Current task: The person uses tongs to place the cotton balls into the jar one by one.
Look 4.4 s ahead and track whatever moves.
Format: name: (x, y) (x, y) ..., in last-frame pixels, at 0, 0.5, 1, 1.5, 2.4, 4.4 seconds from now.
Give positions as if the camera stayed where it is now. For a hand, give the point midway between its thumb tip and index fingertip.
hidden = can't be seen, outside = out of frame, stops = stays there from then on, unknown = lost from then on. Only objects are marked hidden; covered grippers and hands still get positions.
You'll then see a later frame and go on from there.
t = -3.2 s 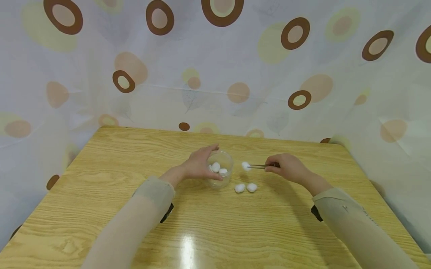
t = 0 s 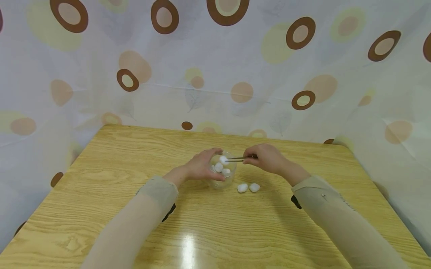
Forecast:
metal tweezers: (242, 159) (240, 159) (245, 157) (258, 158) (273, 175) (273, 179)
white cotton ball: (224, 160) (223, 163) (217, 182) stops
right hand: (247, 162) (246, 161) (250, 160) (263, 162) (276, 175) (278, 181)

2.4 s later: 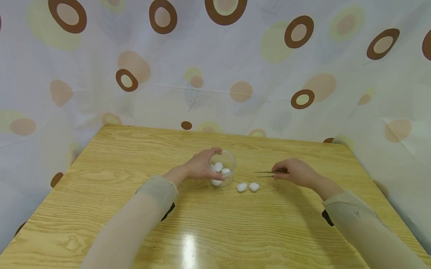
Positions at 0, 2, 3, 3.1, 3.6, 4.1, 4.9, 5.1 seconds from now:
metal tweezers: (272, 174) (273, 178) (274, 167) (275, 166) (271, 160) (263, 156) (245, 156) (243, 157)
white cotton ball: (254, 187) (254, 180) (256, 167) (256, 166) (252, 160) (243, 156) (226, 158) (225, 158)
right hand: (275, 174) (277, 180) (279, 171) (279, 170) (276, 163) (267, 158) (251, 159) (250, 160)

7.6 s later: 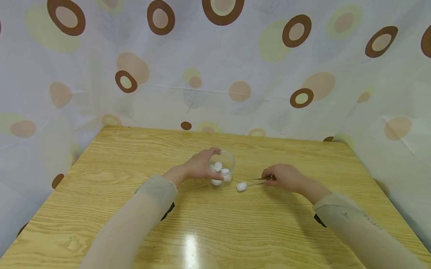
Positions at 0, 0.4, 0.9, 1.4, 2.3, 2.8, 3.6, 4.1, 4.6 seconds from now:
metal tweezers: (261, 180) (259, 184) (259, 184) (260, 179) (265, 169) (264, 161) (249, 156) (254, 153) (258, 155)
white cotton ball: (242, 187) (242, 187) (241, 186) (243, 181) (246, 169) (245, 163) (218, 171) stops
right hand: (266, 181) (264, 185) (266, 185) (267, 180) (271, 171) (270, 164) (255, 159) (259, 158) (262, 160)

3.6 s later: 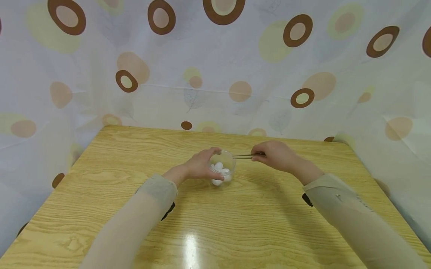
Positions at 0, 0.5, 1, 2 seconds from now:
metal tweezers: (249, 156) (255, 153) (259, 155) (251, 172)
right hand: (256, 159) (259, 158) (262, 160) (256, 171)

